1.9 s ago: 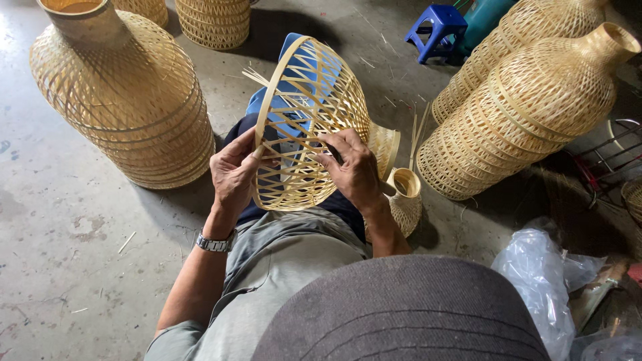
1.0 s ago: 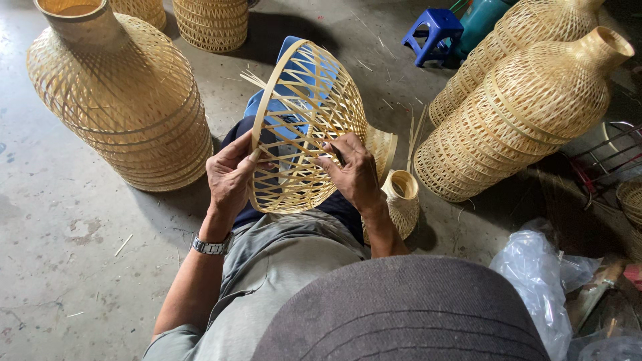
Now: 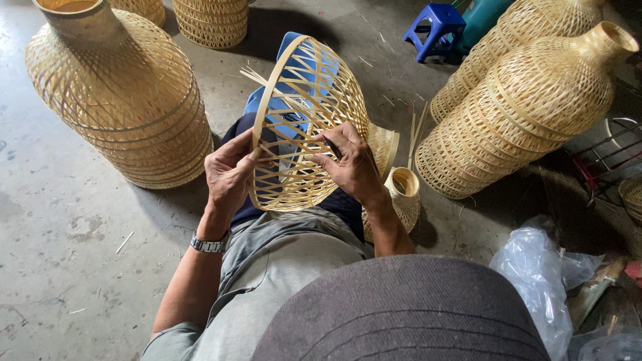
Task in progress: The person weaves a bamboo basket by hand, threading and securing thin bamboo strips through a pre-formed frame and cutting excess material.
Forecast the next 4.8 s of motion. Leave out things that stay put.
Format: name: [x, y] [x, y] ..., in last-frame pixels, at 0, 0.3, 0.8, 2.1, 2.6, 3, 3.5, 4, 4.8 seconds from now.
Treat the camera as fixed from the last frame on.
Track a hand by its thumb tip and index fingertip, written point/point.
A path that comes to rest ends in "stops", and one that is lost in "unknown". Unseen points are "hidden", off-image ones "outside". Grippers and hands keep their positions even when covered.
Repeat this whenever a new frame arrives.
wooden-handled knife: [339, 156] [325, 165] [333, 166] [331, 174] [321, 181] [322, 180] [319, 175] [319, 175] [404, 153]
left hand: [258, 150]/[260, 129] [262, 154]/[263, 132] [268, 162]/[268, 137] [267, 158]/[273, 140] [270, 159]/[274, 140] [270, 160]/[276, 141] [272, 162]/[278, 142] [273, 164]/[278, 142] [252, 131]/[254, 119]
right hand: [313, 159]/[316, 137] [301, 158]/[298, 144] [297, 163]/[288, 154] [297, 164]/[296, 151] [287, 173]/[291, 163] [288, 165]/[298, 163] [293, 160]/[300, 161] [292, 161]/[302, 162] [370, 134]/[399, 126]

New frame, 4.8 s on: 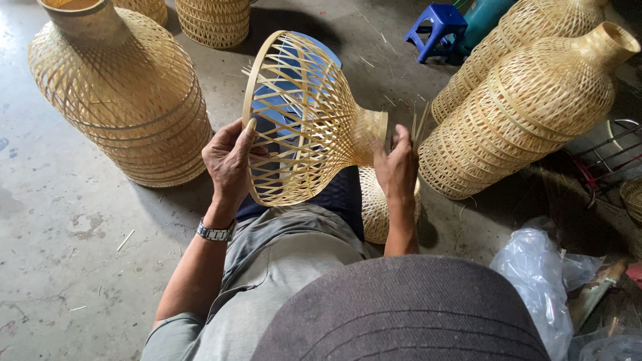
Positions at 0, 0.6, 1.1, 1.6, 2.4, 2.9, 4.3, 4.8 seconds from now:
open-weave bamboo basket with narrow neck: [311, 122] [309, 121] [308, 120] [311, 124] [321, 133] [318, 135] stops
wooden-handled knife: [403, 150] [396, 169] [397, 166] [435, 190] [422, 146] [389, 103] [376, 93] [377, 86]
left hand: [252, 128]/[253, 117] [222, 118]/[229, 108] [222, 93]/[230, 87] [239, 61]/[251, 59] [258, 70]/[264, 64] [260, 71]/[265, 69] [260, 76]/[264, 75] [258, 76]/[262, 74]
right hand: [369, 132]/[398, 123] [376, 157]/[383, 169] [372, 159]/[378, 166] [428, 185]/[414, 190] [396, 142]/[401, 104] [321, 99]/[307, 75] [313, 79]/[294, 61] [309, 74]/[306, 68]

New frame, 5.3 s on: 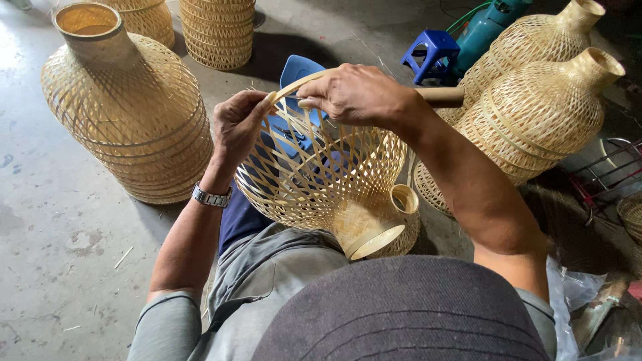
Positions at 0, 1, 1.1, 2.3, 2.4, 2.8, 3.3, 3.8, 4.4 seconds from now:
right hand: [300, 106]/[297, 98] [307, 116]/[297, 99] [308, 116]/[299, 100] [302, 113]/[300, 96] [304, 112]/[305, 98] [301, 109]/[307, 109] [296, 118]/[308, 108] [300, 107]/[291, 103] [305, 114]/[301, 102]

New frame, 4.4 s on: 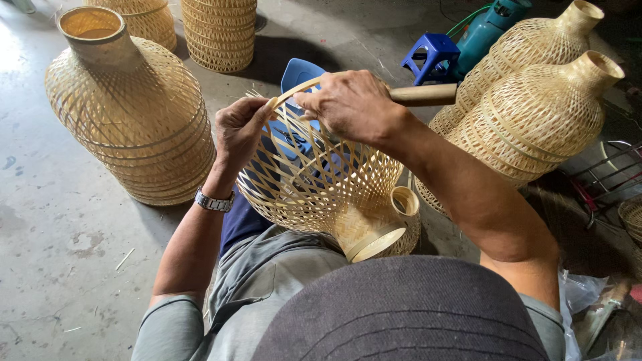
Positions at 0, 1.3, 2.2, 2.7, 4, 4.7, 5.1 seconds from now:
open-weave bamboo basket with narrow neck: [324, 162] [321, 143] [319, 146] [318, 147] [320, 145] [318, 145] [321, 141]
wooden-handled knife: [379, 98] [399, 205] [400, 206] [398, 208] [395, 206] [400, 202] [344, 195]
left hand: [270, 106]/[274, 102] [257, 124]/[264, 117] [272, 151]/[273, 129] [275, 149]/[272, 136] [262, 150]/[265, 130] [260, 150]/[263, 125] [266, 149]/[266, 122]
right hand: [304, 117]/[301, 105] [378, 205]/[383, 212] [379, 206]/[379, 207] [379, 209]/[379, 205] [377, 207]/[380, 204] [381, 199]/[390, 199] [322, 189]/[324, 158]

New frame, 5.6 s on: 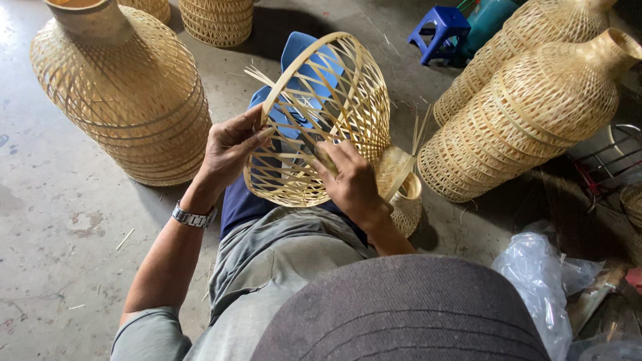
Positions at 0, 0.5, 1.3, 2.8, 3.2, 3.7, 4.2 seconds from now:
wooden-handled knife: [341, 172] [334, 160] [406, 170] [416, 175] [418, 175] [412, 172] [411, 175]
left hand: [268, 134]/[270, 105] [265, 137]/[266, 109] [255, 126]/[254, 115] [245, 132]/[251, 119] [248, 135]/[252, 116] [252, 140]/[254, 117] [251, 130]/[256, 122]
right hand: [314, 165]/[319, 147] [320, 147]/[325, 143] [383, 160]/[396, 145] [393, 158]/[432, 122] [394, 159]/[432, 122] [388, 158]/[423, 126] [386, 164]/[418, 130]

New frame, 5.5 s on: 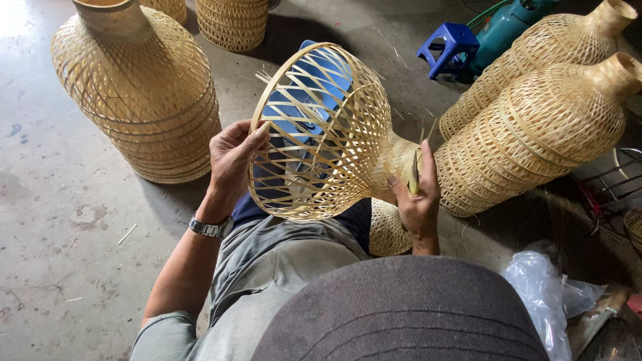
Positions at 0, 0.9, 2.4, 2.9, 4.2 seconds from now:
open-weave bamboo basket with narrow neck: [331, 136] [330, 136] [328, 141] [325, 141] [342, 130]
wooden-handled knife: [414, 187] [344, 181] [423, 181] [406, 187] [415, 180]
left hand: [260, 131]/[266, 124] [265, 135]/[273, 125] [256, 141]/[263, 128] [265, 135]/[260, 123] [281, 146]/[276, 121]
right hand: [390, 174]/[416, 146] [326, 177]/[328, 156] [406, 161]/[434, 159] [388, 174]/[396, 190] [402, 169]/[404, 178]

